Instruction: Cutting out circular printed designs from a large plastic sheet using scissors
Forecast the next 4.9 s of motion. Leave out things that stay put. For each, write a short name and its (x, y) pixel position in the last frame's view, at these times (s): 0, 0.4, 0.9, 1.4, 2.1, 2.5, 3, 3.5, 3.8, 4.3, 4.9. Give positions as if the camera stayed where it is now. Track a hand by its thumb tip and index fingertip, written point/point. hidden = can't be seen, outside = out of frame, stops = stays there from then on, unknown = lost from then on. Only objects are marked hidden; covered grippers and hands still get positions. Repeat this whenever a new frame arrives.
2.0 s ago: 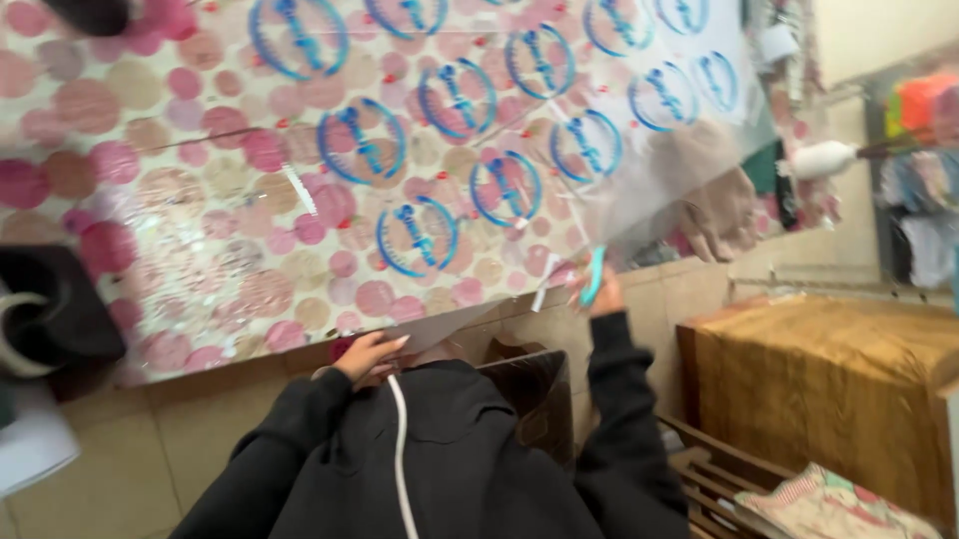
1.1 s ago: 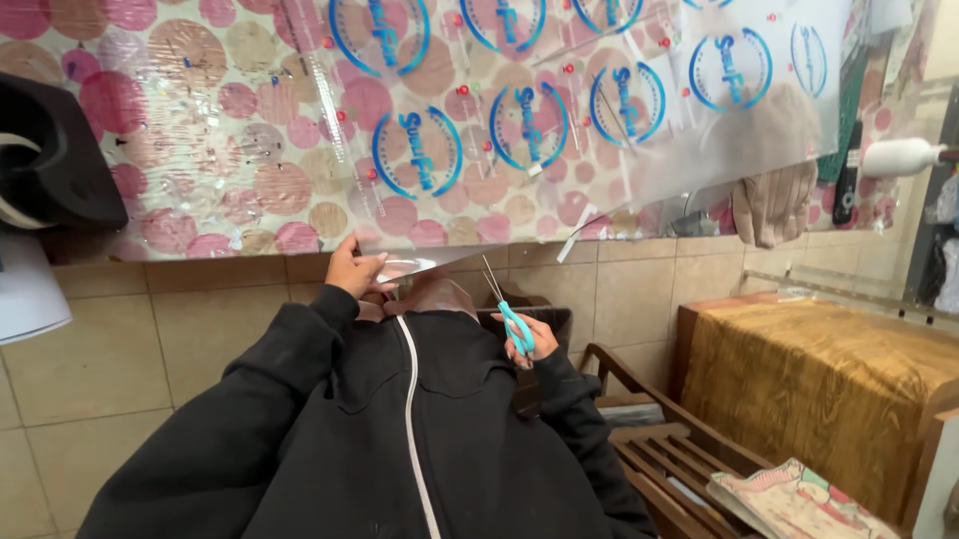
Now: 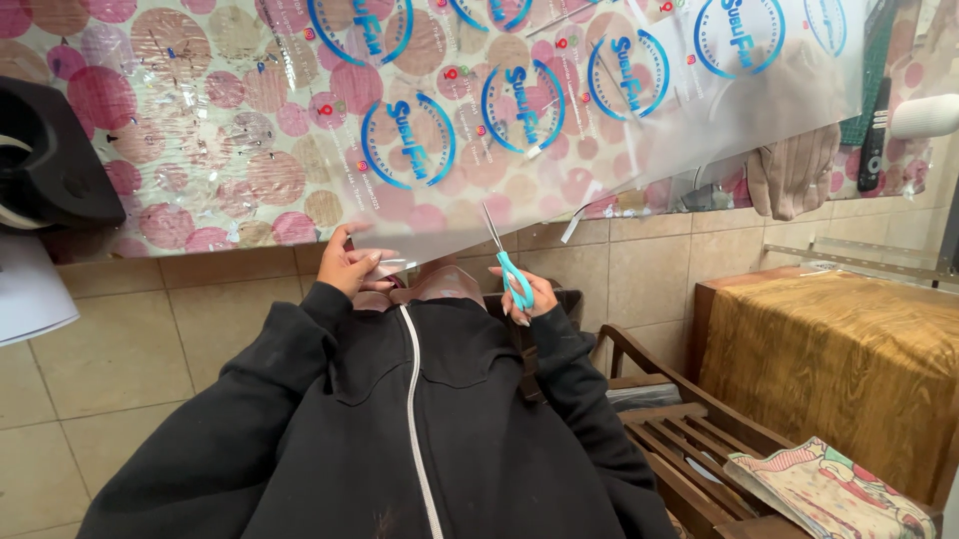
turquoise-handled scissors: (508, 265) (505, 261) (501, 251) (492, 237) (484, 221) (481, 215) (476, 206) (478, 195) (479, 187) (478, 173) (473, 163)
large plastic sheet with blue logos: (569, 67) (572, 70) (573, 67) (573, 66) (574, 55) (575, 53) (576, 46) (582, 36) (586, 33) (587, 28) (587, 25)
left hand: (379, 255)/(365, 225) (377, 257)/(365, 228) (376, 259)/(364, 228) (372, 261)/(359, 231) (370, 264)/(357, 234) (371, 265)/(358, 233) (372, 270)/(359, 239) (380, 277)/(368, 246) (384, 279)/(371, 248) (388, 283)/(378, 254) (390, 287)/(381, 260)
right hand: (510, 277)/(493, 268) (510, 273)/(493, 265) (502, 263)/(489, 254) (496, 252)/(483, 245) (484, 232)/(476, 227) (479, 225)/(473, 217) (475, 218)/(470, 211) (477, 207)/(476, 201) (476, 193)/(479, 192) (477, 189)/(482, 187) (471, 178)/(475, 172)

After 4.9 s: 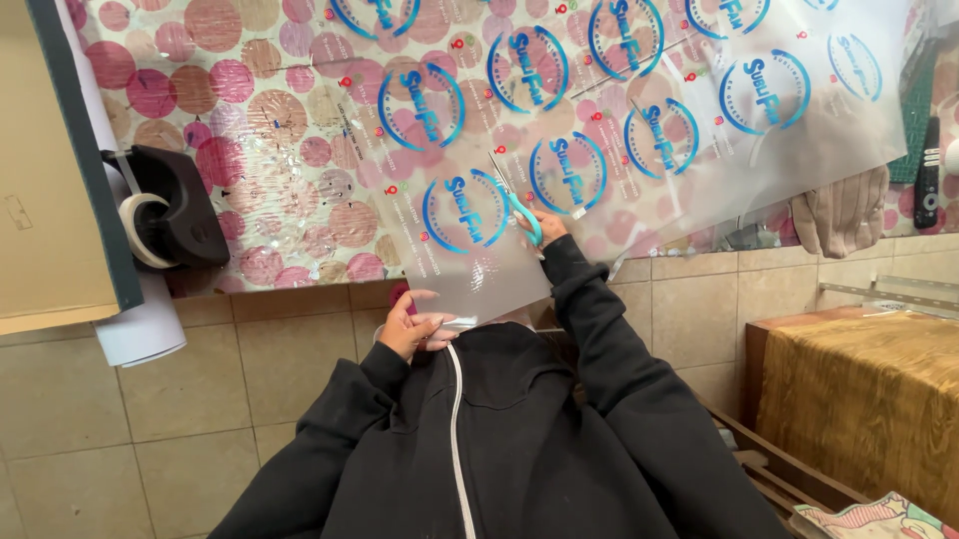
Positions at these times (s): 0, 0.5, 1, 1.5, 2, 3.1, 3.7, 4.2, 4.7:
turquoise-handled scissors: (517, 205) (509, 197) (505, 188) (499, 177) (491, 169) (483, 138) (475, 122) (467, 108) (460, 98)
left hand: (441, 319)/(433, 294) (441, 323)/(433, 299) (441, 327)/(434, 304) (440, 332)/(435, 310) (439, 336)/(433, 315) (448, 344)/(440, 320) stops
right hand: (515, 219)/(518, 213) (508, 210)/(511, 205) (500, 199)/(501, 192) (494, 186)/(495, 180) (487, 178)/(486, 172) (479, 149)/(481, 145) (471, 133)/(471, 127) (459, 111)/(460, 113) (463, 107)/(449, 98)

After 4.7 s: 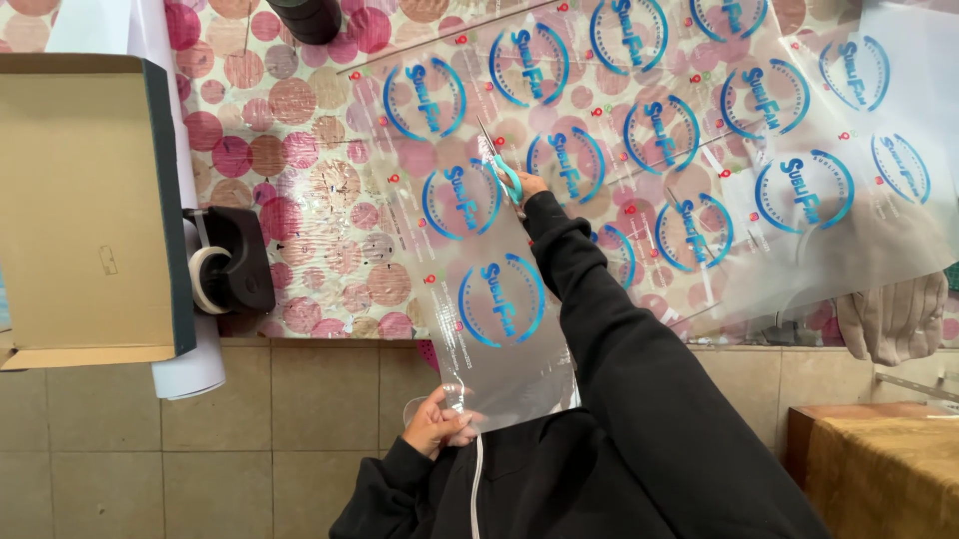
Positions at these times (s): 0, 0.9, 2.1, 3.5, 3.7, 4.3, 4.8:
turquoise-handled scissors: (503, 171) (486, 147) (487, 118) (462, 91) (455, 91) (671, 212) (541, 359)
large plastic sheet with blue logos: (664, 162) (655, 156) (656, 159) (661, 150) (702, 155) stops
plastic strip with blue logos: hidden hidden hidden (459, 230) (452, 239) (516, 241) (509, 254)
left hand: (469, 417)/(467, 394) (463, 423)/(450, 393) (461, 438)/(460, 418) (460, 428)/(461, 413) (448, 424)/(446, 407) (316, 278)/(303, 274) (377, 339)/(354, 341)
right hand: (505, 180)/(493, 169) (474, 145)/(481, 155) (475, 126)/(481, 121) (458, 111)/(469, 98) (442, 123)/(459, 100) (635, 214)/(676, 212) (545, 360)/(540, 350)

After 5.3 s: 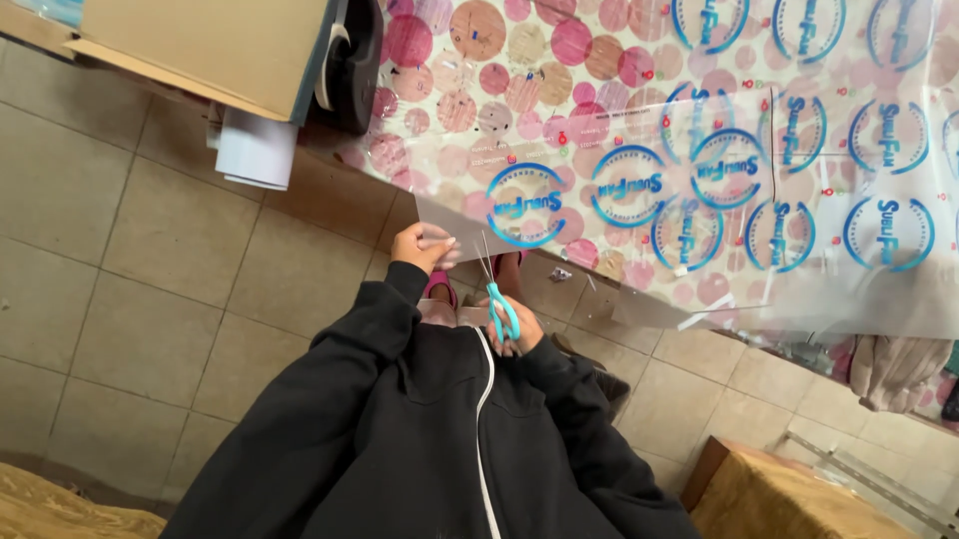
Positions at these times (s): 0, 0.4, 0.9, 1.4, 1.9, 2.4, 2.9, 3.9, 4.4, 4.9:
turquoise-handled scissors: (498, 299) (492, 295) (487, 296) (485, 283) (482, 268) (481, 259) (476, 245) (477, 258) (562, 279) (604, 269)
blank plastic offcut: hidden hidden hidden hidden hidden hidden (433, 221) (433, 254) outside outside
left hand: (465, 244)/(457, 236) (455, 252)/(448, 243) (451, 253)/(445, 242) (453, 260)/(446, 249) (455, 267)/(448, 256) (455, 271)/(447, 259) (455, 272)/(447, 259) (450, 284)/(422, 229) outside outside
right hand: (498, 303)/(483, 301) (490, 302)/(477, 296) (484, 305)/(475, 298) (481, 291)/(471, 284) (479, 276)/(470, 274) (476, 267)/(469, 262) (470, 255)/(467, 249) (461, 280)/(468, 259) (547, 290)/(549, 268) (589, 280)/(592, 266)

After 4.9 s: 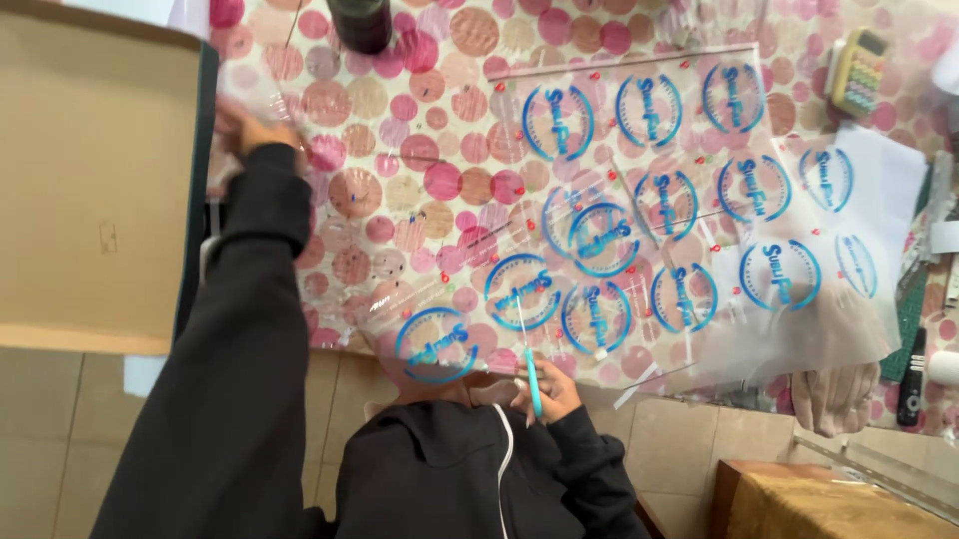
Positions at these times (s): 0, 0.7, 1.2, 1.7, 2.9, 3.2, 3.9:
turquoise-handled scissors: (530, 368) (528, 396) (521, 385) (507, 371) (503, 367) (500, 356) (492, 346)
left hand: (245, 117)/(237, 109) (451, 366)/(440, 368) (407, 365)/(406, 354) (400, 371)/(399, 362) (397, 372)/(396, 363) (397, 374)/(396, 365) (395, 380)/(393, 369)
right hand: (517, 384)/(520, 366) (528, 409)/(527, 396) (523, 394)/(518, 390) (509, 375)/(505, 374) (504, 376)/(503, 376) (498, 366)/(498, 366) (489, 356)/(491, 353)

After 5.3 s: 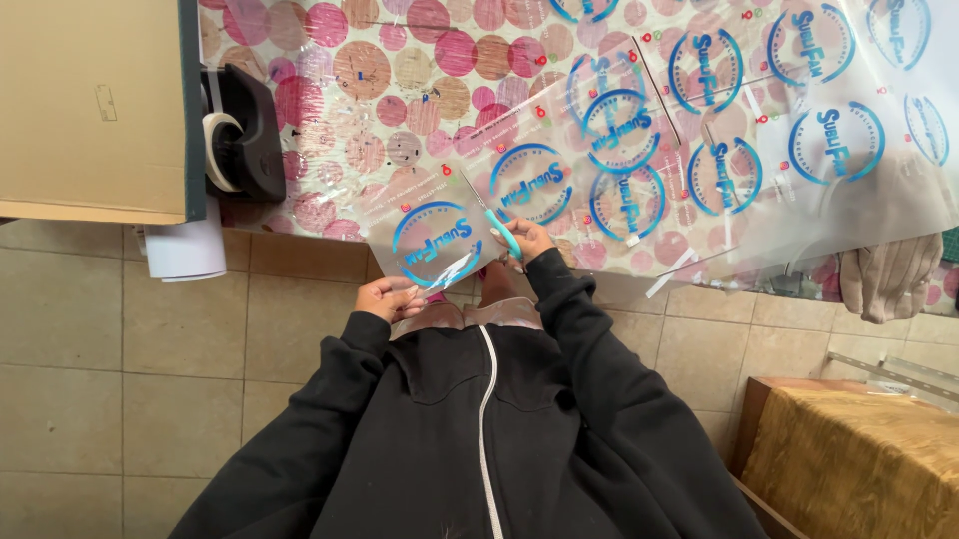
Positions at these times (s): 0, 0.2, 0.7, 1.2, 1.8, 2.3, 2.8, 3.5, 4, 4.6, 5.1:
turquoise-handled scissors: (496, 223) (497, 223) (487, 214) (479, 200) (530, 226) (565, 230) (575, 244) (600, 259) (577, 261) (526, 279) (517, 261)
plastic strip with blue logos: (530, 178) (531, 180) (537, 173) (564, 149) (564, 149) (564, 149) (564, 149) (564, 149) (580, 153) (473, 177) (476, 185)
plastic piece with one blue logo: hidden hidden (424, 241) (430, 245) (336, 263) outside outside outside hidden hidden hidden
left hand: (416, 290)/(414, 282) (416, 289)/(413, 281) (415, 293)/(412, 285) (417, 297)/(415, 289) (312, 309)/(298, 235) outside (48, 123)/(41, 109) (405, 271)/(411, 248) (520, 206)/(504, 209) (403, 239)/(381, 200) (405, 249)/(389, 210)
right hand: (496, 235)/(503, 234) (494, 233)/(502, 233) (482, 224)/(491, 222) (477, 210)/(486, 208) (521, 235)/(521, 232) (561, 242)/(564, 244) (571, 254)/(573, 255) (593, 268)/(602, 262) (568, 265)/(577, 266) (529, 283)/(526, 288) (517, 267)/(517, 270)

